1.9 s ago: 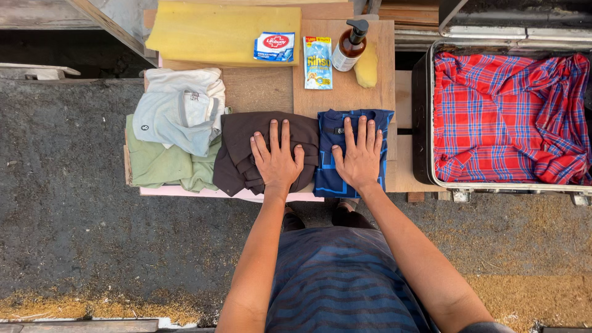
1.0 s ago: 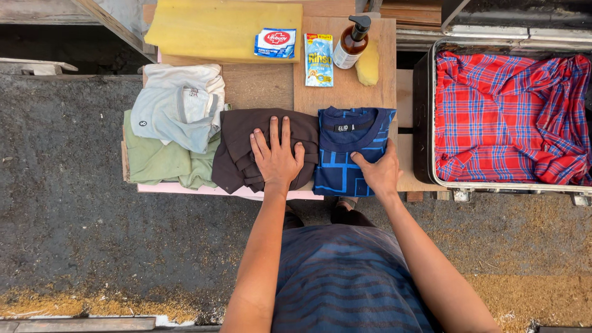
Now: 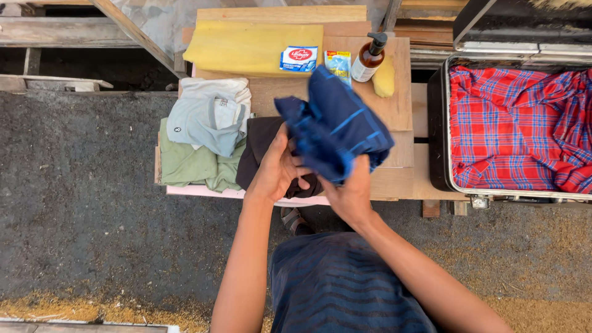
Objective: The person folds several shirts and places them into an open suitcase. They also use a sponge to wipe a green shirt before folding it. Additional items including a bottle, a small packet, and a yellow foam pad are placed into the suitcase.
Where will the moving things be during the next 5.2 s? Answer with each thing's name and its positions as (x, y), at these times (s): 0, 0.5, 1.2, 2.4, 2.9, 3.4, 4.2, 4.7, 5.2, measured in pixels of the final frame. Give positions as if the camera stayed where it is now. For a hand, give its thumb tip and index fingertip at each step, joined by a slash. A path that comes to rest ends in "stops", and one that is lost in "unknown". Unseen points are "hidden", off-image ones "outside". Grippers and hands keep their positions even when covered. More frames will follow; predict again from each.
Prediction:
navy shirt with blue geometric pattern: (337, 125) (293, 151) (280, 143) (302, 147) (306, 150) (310, 149) (284, 148) stops
left hand: (280, 138)/(298, 119) (260, 146)/(269, 141) (201, 139)/(213, 139) (283, 144)/(275, 117) (289, 146)/(274, 117) (376, 146)/(369, 126) (317, 149)/(306, 126) (325, 163)/(321, 131) (312, 138)/(295, 99)
right hand: (321, 172)/(339, 149) (287, 198)/(310, 172) (365, 156)/(374, 139) (322, 153)/(333, 125) (390, 164)/(419, 152) (404, 170)/(414, 168) (346, 166)/(352, 138) (344, 165)/(368, 153) (343, 164)/(359, 156)

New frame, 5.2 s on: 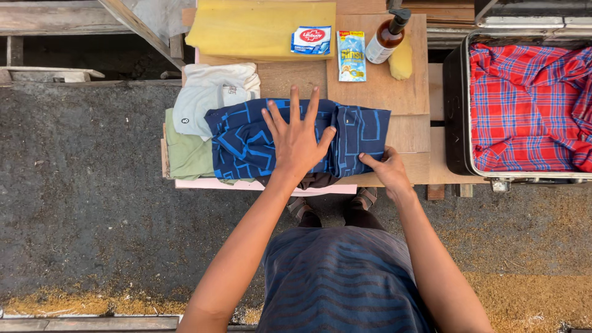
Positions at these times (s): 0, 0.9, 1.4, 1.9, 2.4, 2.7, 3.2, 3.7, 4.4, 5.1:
navy shirt with blue geometric pattern: (298, 141) (253, 136) (259, 136) (257, 137) (240, 141) (232, 122) (346, 158) (457, 177) (548, 145) (565, 110)
left hand: (332, 130)/(315, 90) (223, 145)/(216, 122) (254, 144)/(248, 119) (254, 143)/(248, 119) (233, 143)/(228, 119) (231, 139)/(212, 113) (337, 157)/(326, 129) (457, 184)/(447, 144) (540, 154)/(527, 131) (542, 115)/(521, 95)
right hand: (360, 155)/(374, 146) (252, 162)/(253, 127) (279, 127)/(295, 97) (277, 140)/(307, 123) (244, 149)/(262, 132) (247, 159)/(259, 136) (344, 219)/(352, 171) (494, 181)/(479, 168) (586, 147)/(576, 132) outside

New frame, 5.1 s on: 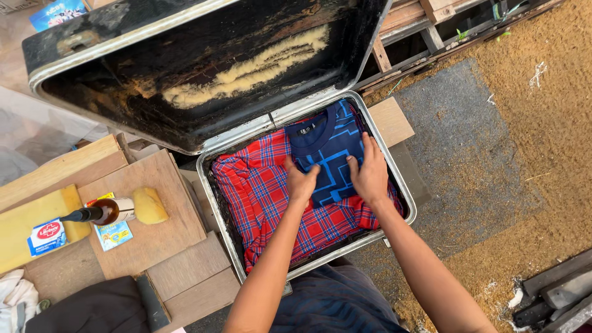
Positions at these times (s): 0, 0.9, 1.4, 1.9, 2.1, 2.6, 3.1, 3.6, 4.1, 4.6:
navy shirt with blue geometric pattern: (328, 154) (335, 150) (313, 152) stops
dark brown garment: (92, 310) (92, 310) (92, 310) (92, 310) (92, 310) (108, 317) (110, 325) (122, 305) (108, 319) (110, 317)
left hand: (317, 165)/(295, 152) (343, 150)/(343, 126) (308, 168)/(295, 140) (165, 244)/(135, 220) (92, 301)/(53, 286) (94, 329)/(66, 324) outside/(69, 325) (81, 315)/(84, 299) (73, 329)/(91, 308) outside/(79, 305)
right hand: (349, 158)/(367, 134) (342, 172)/(358, 145) (334, 169)/(350, 143) (229, 219)/(237, 191) (165, 266)/(166, 236) (123, 318)/(154, 278) (136, 305)/(142, 291) outside/(136, 286) outside/(122, 302) (134, 307)/(137, 293)

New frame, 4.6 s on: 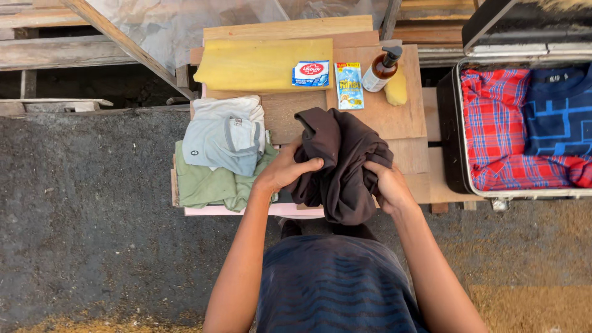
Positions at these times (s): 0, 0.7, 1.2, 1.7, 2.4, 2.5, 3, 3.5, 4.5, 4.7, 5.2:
dark brown garment: (340, 165) (318, 164) (325, 166) (322, 166) (322, 166) (323, 159) (329, 160) stops
left hand: (316, 162)/(312, 141) (279, 134)/(277, 118) (308, 159)/(306, 134) (313, 160)/(304, 133) (305, 149)/(278, 121) (308, 171)/(296, 126) (302, 148)/(298, 137) (306, 150)/(310, 139) (316, 160)/(304, 131) (315, 148)/(281, 122) (312, 154)/(304, 127)
right hand: (367, 166)/(363, 157) (378, 146)/(389, 133) (343, 167)/(356, 146) (336, 162)/(352, 138) (341, 168)/(358, 136) (341, 194)/(349, 153) (371, 179)/(370, 171) (341, 186)/(350, 153) (357, 172)/(390, 139) (357, 173)/(398, 134) (357, 159)/(381, 128)

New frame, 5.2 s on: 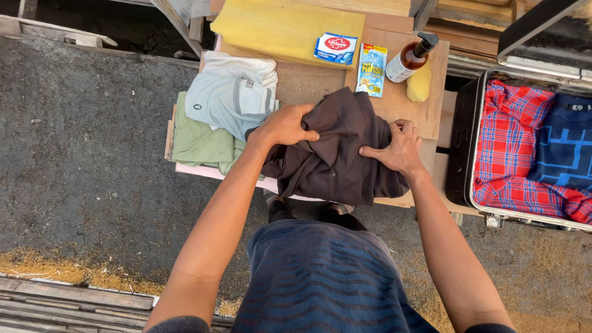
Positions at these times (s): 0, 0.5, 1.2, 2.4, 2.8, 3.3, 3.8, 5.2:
dark brown garment: (333, 148) (347, 139) (340, 165) (340, 144) (408, 143) (540, 151) (496, 136) (498, 145)
left hand: (317, 138)/(314, 109) (336, 132)/(333, 107) (314, 198)/(314, 173) (311, 199)/(307, 187) (396, 176)/(375, 128) (586, 134)/(523, 111) (518, 134)/(478, 111) (464, 132)/(440, 112)
right hand: (362, 153)/(391, 126) (384, 145)/(405, 116) (405, 165)/(390, 142) (364, 166)/(376, 137) (422, 180)/(440, 144) (560, 176)/(537, 146) (495, 164)/(486, 146) outside

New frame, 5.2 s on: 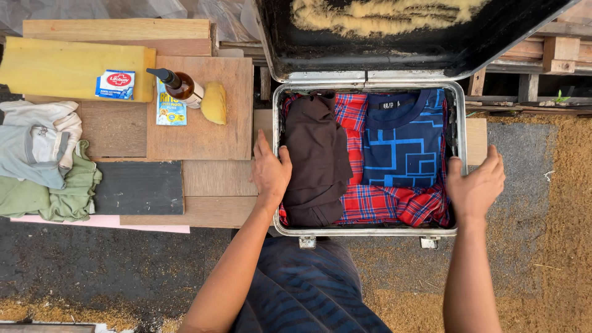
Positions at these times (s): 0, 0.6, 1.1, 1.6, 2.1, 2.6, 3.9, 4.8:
light blue and white shirt: (37, 141) (37, 141) (37, 141) (37, 141) (81, 141) (50, 139) (181, 183) (184, 185)
left hand: (283, 149)/(260, 132) (283, 149)/(274, 138) (259, 152)/(243, 134) (132, 167)/(112, 156) (45, 144)/(28, 141) (26, 145)/(21, 146) (187, 202)/(163, 170) (177, 184)/(168, 165)
right hand: (459, 159)/(497, 147) (458, 172)/(471, 167) (383, 157)/(400, 140) (242, 174)/(244, 154) (96, 192)/(108, 183) (55, 174)/(67, 188) (190, 184)/(200, 164) (198, 200)/(222, 191)

